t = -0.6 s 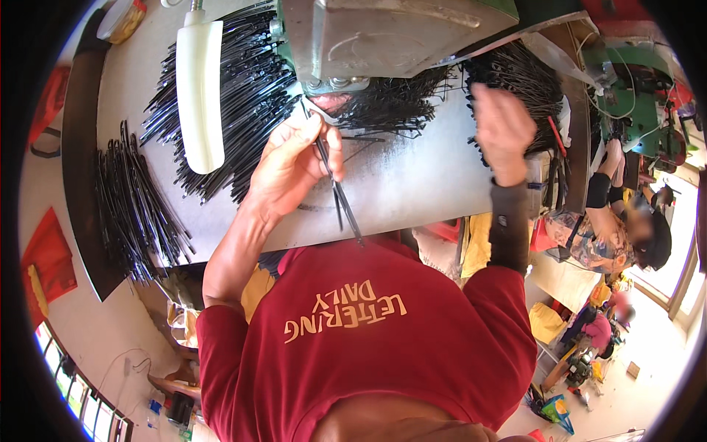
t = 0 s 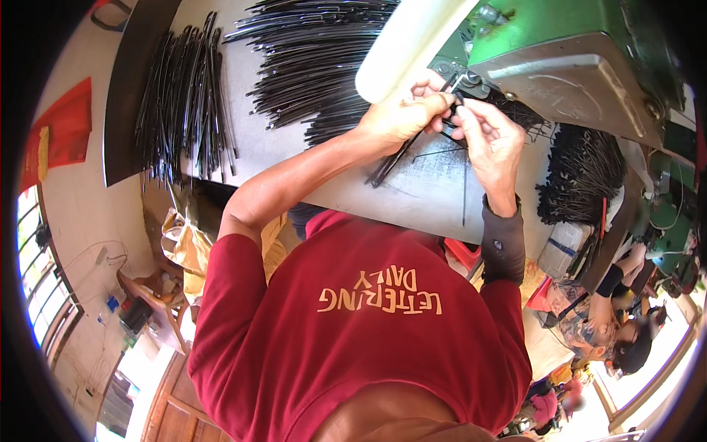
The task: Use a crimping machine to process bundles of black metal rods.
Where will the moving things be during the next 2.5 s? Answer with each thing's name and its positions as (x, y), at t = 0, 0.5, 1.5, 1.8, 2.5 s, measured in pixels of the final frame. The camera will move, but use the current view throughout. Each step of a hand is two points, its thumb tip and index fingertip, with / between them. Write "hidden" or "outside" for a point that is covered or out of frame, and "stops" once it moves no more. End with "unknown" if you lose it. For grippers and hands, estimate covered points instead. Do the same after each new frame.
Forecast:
thin black metal rod: (465, 166) (473, 163) (483, 161) (474, 163) (452, 167)
left hand: (453, 100)/(455, 101) (454, 103)/(459, 83) (468, 94)/(472, 81) (469, 95)/(468, 82) (468, 87)/(464, 73)
right hand: (459, 109)/(456, 98) (475, 91)/(468, 93) (490, 92)/(474, 108) (478, 102)/(455, 126) (460, 125)/(433, 155)

